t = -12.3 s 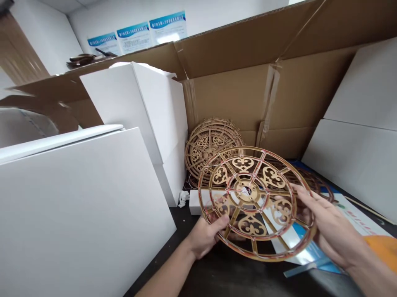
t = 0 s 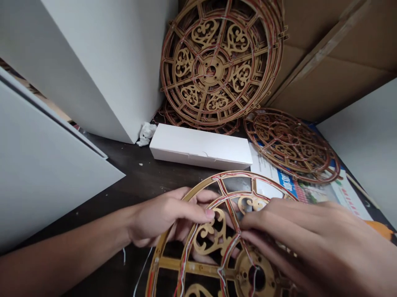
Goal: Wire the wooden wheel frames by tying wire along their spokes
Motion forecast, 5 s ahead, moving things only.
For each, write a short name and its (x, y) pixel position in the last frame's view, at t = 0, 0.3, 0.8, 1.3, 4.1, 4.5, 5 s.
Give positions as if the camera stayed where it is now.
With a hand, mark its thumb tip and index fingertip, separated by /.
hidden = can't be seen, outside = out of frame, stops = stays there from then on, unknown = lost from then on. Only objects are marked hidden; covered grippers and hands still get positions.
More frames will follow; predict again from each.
wooden wheel frame with red and white wire: (253, 274) (245, 292) outside outside outside outside outside
left hand: (221, 218)/(239, 218) (217, 228)/(243, 224) (218, 228)/(237, 234) (209, 242)/(201, 239) (217, 244)/(226, 254) (217, 252)/(213, 249) (211, 246)/(219, 248)
right hand: (254, 234)/(257, 245) (247, 240)/(267, 267) (264, 248)/(247, 265) (244, 246)/(238, 260) outside/(229, 278) (235, 269)/(229, 278) (239, 270)/(245, 292)

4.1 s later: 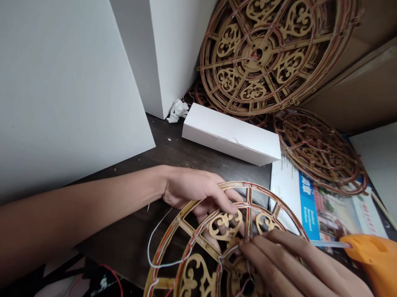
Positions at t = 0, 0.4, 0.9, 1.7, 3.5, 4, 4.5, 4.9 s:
wooden wheel frame with red and white wire: (244, 279) (248, 285) (246, 284) (253, 287) outside outside outside (244, 296)
left hand: (243, 216)/(249, 226) (247, 220)/(241, 218) (238, 217)/(245, 219) (247, 217)/(252, 224) (240, 218)/(253, 227) (244, 221)/(249, 227) (246, 223)/(251, 230) (240, 220)/(250, 227)
right hand: (275, 266)/(246, 246) (260, 238)/(252, 243) (256, 243)/(263, 258) (256, 237)/(272, 260) unknown

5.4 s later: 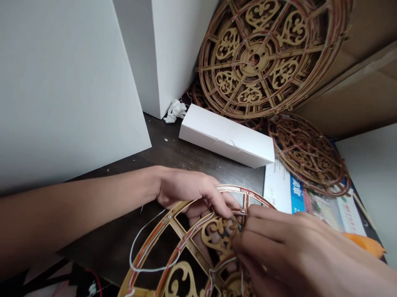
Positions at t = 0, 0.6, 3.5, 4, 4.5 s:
wooden wheel frame with red and white wire: (239, 285) (244, 292) (277, 211) (278, 212) (282, 206)
left hand: (232, 218)/(247, 233) (239, 222)/(246, 231) (243, 213)/(245, 183) (243, 213)/(243, 185) (255, 213)/(240, 181)
right hand: (245, 242)/(252, 264) (259, 245)/(266, 280) unknown

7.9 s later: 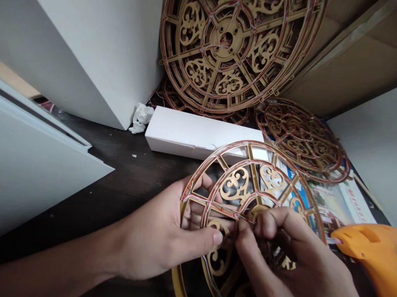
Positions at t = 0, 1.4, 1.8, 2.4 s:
wooden wheel frame with red and white wire: (258, 224) (267, 226) (272, 227) (267, 226)
left hand: (243, 252)/(227, 204) (240, 242)/(224, 199) (232, 242)/(221, 196) (234, 243)/(220, 197)

